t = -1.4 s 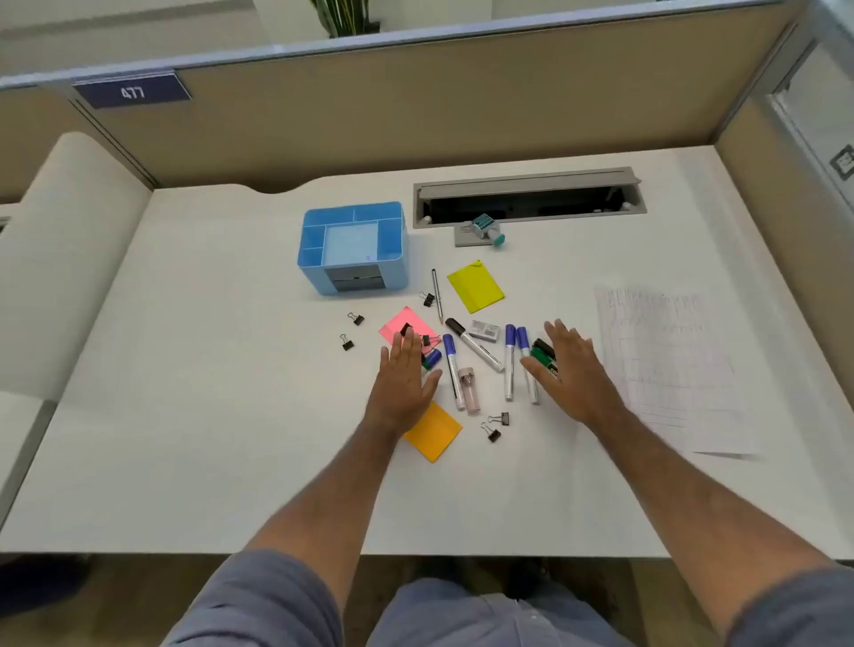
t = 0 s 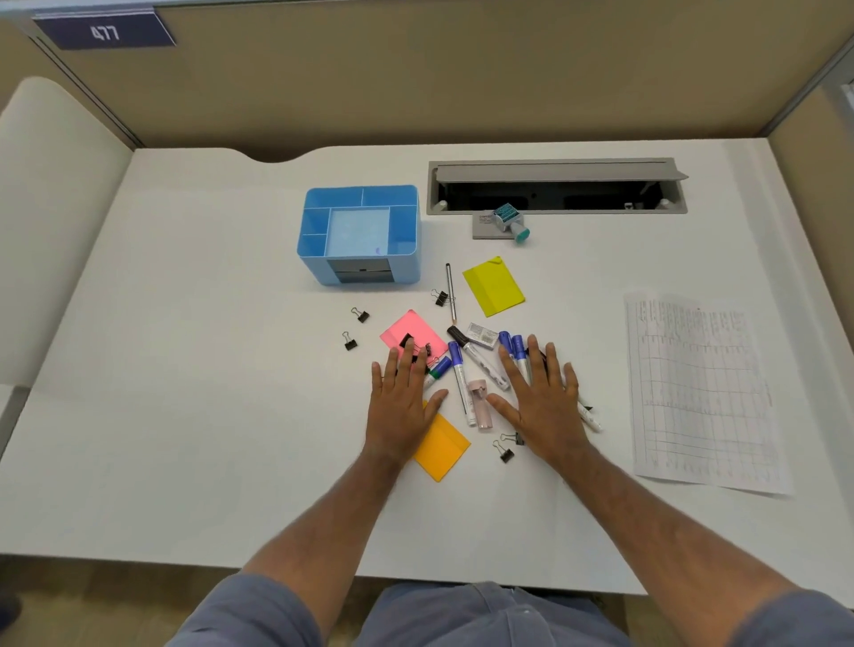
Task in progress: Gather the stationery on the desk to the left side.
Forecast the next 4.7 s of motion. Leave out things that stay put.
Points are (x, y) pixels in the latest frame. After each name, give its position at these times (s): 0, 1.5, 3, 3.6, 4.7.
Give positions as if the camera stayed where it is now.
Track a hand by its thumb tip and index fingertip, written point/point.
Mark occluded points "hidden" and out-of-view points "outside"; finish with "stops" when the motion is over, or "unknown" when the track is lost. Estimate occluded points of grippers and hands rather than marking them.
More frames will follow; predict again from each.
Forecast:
pink sticky note pad: (412, 335) (279, 342) (218, 334) stops
orange sticky note pad: (439, 447) (312, 446) (265, 446) (234, 451) (249, 456)
slim silver pen: (451, 293) (451, 293) (451, 293) (451, 293) (416, 314)
small white eraser: (482, 335) (374, 335) (364, 331) (364, 331) (361, 341)
black-capped marker: (478, 358) (332, 351) (304, 348) (259, 349) (262, 354)
blue-capped marker: (462, 383) (329, 394) (289, 403) (248, 406) (253, 412)
blue-capped marker: (507, 347) (366, 364) hidden hidden (298, 389)
blue-capped marker: (520, 352) hidden hidden hidden (294, 372)
green-capped marker: hidden (443, 409) (380, 404) hidden hidden
green marker with blue cap: (435, 374) (299, 379) (221, 408) stops
small pink bottle: (482, 406) (343, 408) (302, 406) (260, 406) (263, 409)
black binder clip: (350, 341) (265, 331) (243, 309) stops
left hand: (441, 389)/(420, 348) (316, 394)/(289, 352) (375, 384)/(366, 349) (332, 356)/(317, 327) (369, 334)/(345, 300)
right hand: (493, 391)/(510, 347) (342, 395)/(349, 349) (384, 430)/(389, 378) (342, 398)/(348, 349) (399, 366)/(404, 327)

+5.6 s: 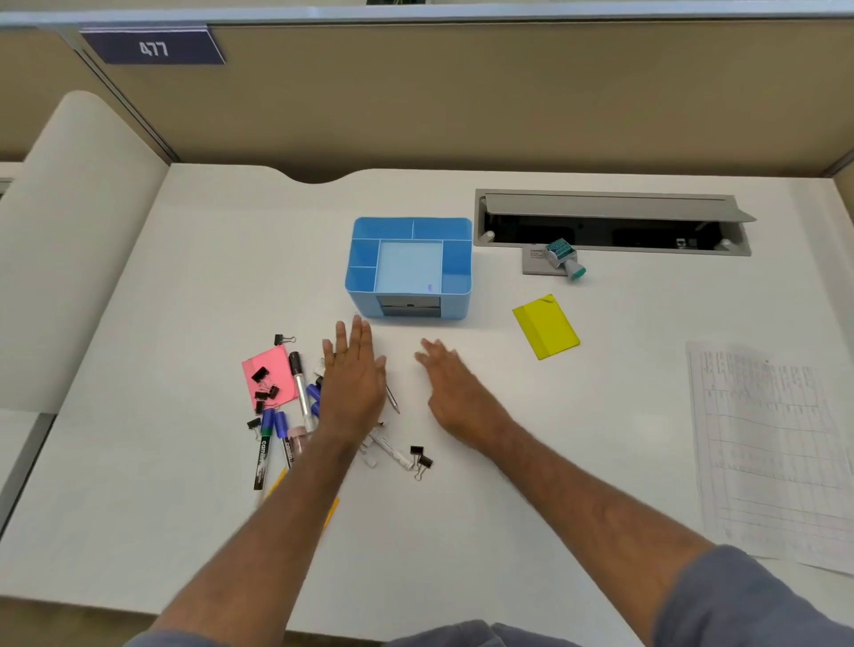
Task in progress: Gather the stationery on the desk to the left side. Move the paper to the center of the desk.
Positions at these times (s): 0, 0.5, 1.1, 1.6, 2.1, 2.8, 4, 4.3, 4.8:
white sheet of paper with table: (774, 451) (774, 451) (774, 451) (774, 451) (774, 451) (774, 451) (774, 451) (742, 451) (736, 451)
yellow sticky note pad: (546, 326) (536, 329) (440, 378) (388, 375) stops
slim silver pen: (390, 395) (380, 378) (380, 378) (340, 359) (346, 361) stops
small white eraser: (360, 375) (333, 372) (333, 372) (327, 371) (331, 360) stops
blue-capped marker: (337, 428) (337, 428) (337, 428) (323, 414) (328, 420) (326, 425) (337, 443) stops
blue-capped marker: (333, 409) (333, 409) (333, 409) (322, 396) (326, 402) stops
green-capped marker: hidden (366, 427) (366, 427) hidden hidden (338, 409) (352, 424) stops
black-capped marker: hidden (352, 400) (352, 400) (329, 388) (337, 394) (333, 385) stops
black binder clip: (423, 464) hidden hidden (424, 465) (407, 465) hidden (390, 458) stops
black binder clip: (416, 452) hidden hidden (415, 454) hidden hidden (380, 438) stops
left hand: (377, 357)/(360, 324) (465, 384)/(450, 344) (438, 416)/(438, 376) (385, 401)/(381, 368) (390, 440)/(387, 404) (396, 417)/(393, 381) (613, 427)/(601, 382) (659, 436)/(650, 389) (717, 452)/(700, 403)
right hand: (441, 389)/(424, 347) (519, 382)/(531, 342) (452, 433)/(439, 395) (441, 470)/(423, 437) (409, 467)/(406, 451) (427, 445)/(422, 422) (711, 446)/(717, 423) (794, 452)/(812, 431) (797, 466)/(845, 457)

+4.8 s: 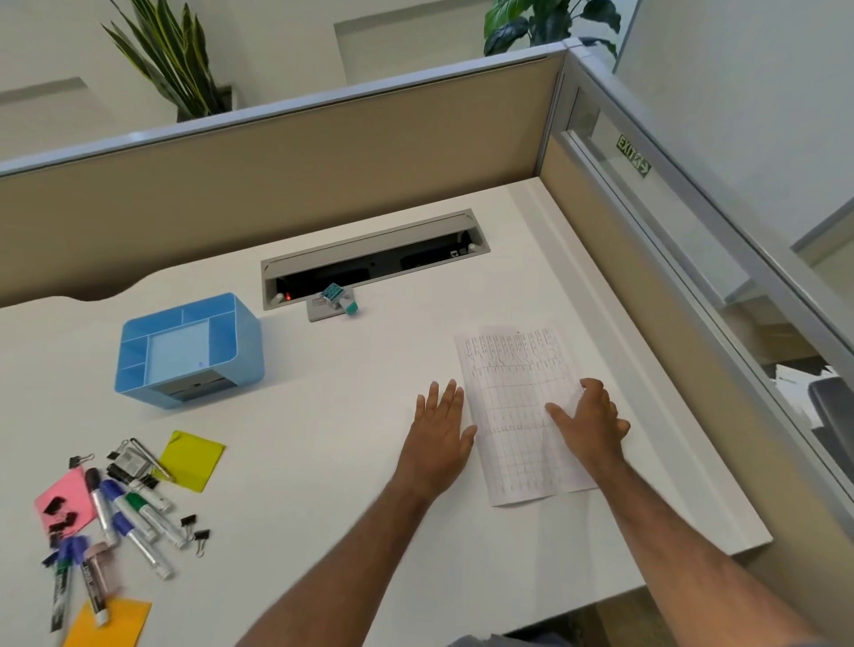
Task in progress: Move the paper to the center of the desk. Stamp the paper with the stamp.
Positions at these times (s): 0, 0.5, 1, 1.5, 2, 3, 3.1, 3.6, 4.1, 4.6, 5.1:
white sheet of paper with table: (528, 411) (497, 412) (412, 414) (365, 442) (377, 454) (400, 452) stops
teal-handled stamp: (339, 297) (339, 297) (339, 297) (339, 297) (339, 297) (339, 297) (339, 297) (339, 297) (340, 299) (350, 282) (360, 288)
left hand: (471, 422)/(455, 384) (439, 427)/(414, 400) (355, 420)/(379, 412) (305, 458)/(315, 453) (312, 461)/(309, 481) (311, 407)/(304, 403) (313, 386)/(305, 381) (314, 321)/(303, 302) (318, 317)/(311, 290) (317, 312)/(311, 289) (311, 295)/(313, 286)
right hand: (550, 408)/(582, 388) (521, 393)/(522, 389) (422, 390)/(429, 386) (392, 414)/(394, 413) (405, 433)/(411, 435) (401, 394)/(418, 376) (391, 380)/(403, 365) (355, 322)/(363, 307) (341, 317)/(352, 300) (352, 283)/(362, 274) (358, 282)/(369, 273)

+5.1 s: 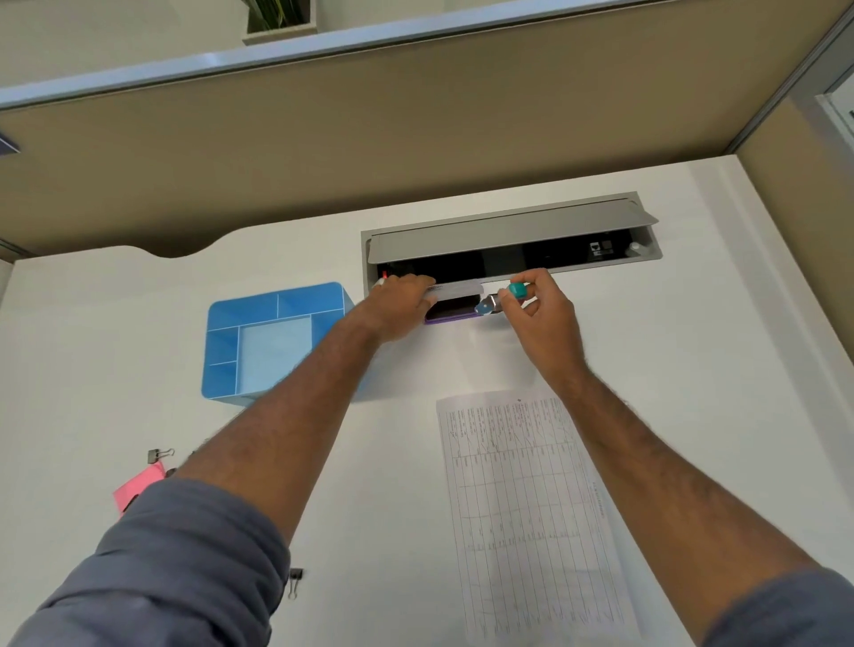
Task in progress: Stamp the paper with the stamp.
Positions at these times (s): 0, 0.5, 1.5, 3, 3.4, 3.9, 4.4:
teal-handled stamp: (502, 297) (471, 298) (459, 299) (458, 294) (463, 291) (530, 342) (590, 471)
left hand: (432, 294)/(430, 278) (428, 276)/(428, 280) (426, 262)/(423, 271) (424, 273)/(420, 279) (416, 297)/(402, 278) (478, 403)/(471, 375) (545, 548)/(552, 504)
right hand: (502, 291)/(516, 279) (466, 294)/(484, 284) (446, 306)/(463, 286) (446, 299)/(461, 276) (450, 291)/(470, 277) (542, 329)/(553, 331) (607, 461)/(600, 463)

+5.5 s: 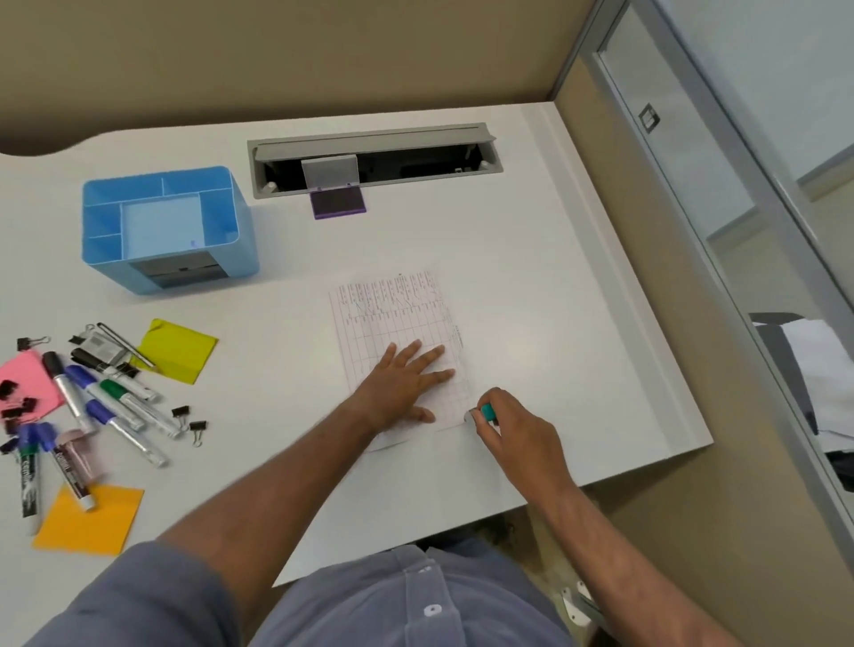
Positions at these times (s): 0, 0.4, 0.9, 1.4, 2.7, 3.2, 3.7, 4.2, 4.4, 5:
teal-handled stamp: (483, 414) (476, 414) (472, 416) (471, 414) (463, 417) (464, 416) (513, 360) (487, 318) (464, 290) (413, 228)
left hand: (432, 414)/(449, 364) (431, 416)/(449, 365) (432, 416)/(450, 364) (432, 415)/(449, 365) (432, 417)/(449, 365) (432, 416)/(449, 365) (431, 415)/(450, 365) (435, 380)/(444, 348) (409, 325)/(414, 296) (339, 191)/(325, 146)
right hand: (473, 413)/(486, 411) (466, 414)/(480, 407) (465, 413)/(477, 410) (465, 409)/(476, 408) (468, 413)/(478, 418) (467, 408)/(477, 412) (524, 349)/(517, 358) (502, 319)/(491, 319) (475, 293)/(469, 292) (423, 231)/(425, 236)

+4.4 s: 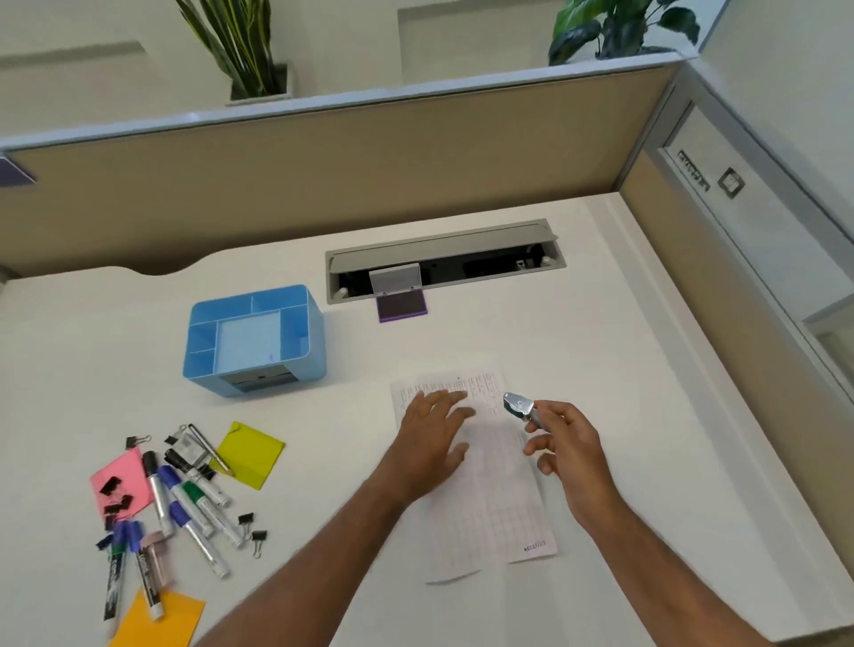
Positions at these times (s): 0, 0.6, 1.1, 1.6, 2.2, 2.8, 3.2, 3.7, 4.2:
teal-handled stamp: (524, 410) (471, 341) (465, 333) (468, 333) (460, 318) (421, 296) (414, 300) stops
gray lidded ink pad: (399, 296) (409, 293) (411, 301) (413, 309) (406, 309) (398, 307) stops
left hand: (466, 441)/(472, 408) (401, 301)/(390, 261) (401, 314)/(395, 274) (411, 332)/(393, 280) (393, 323)/(392, 306) (397, 325)/(387, 298) (388, 347)/(377, 330) (386, 373)/(372, 356) (333, 439)/(329, 422)
right hand: (537, 412)/(530, 411) (481, 343)/(484, 346) (474, 335)/(476, 337) (476, 337)/(479, 337) (461, 325)/(470, 323) (418, 311)/(434, 299) (414, 313)/(428, 304) (418, 321)/(443, 303) (381, 400)/(388, 388)

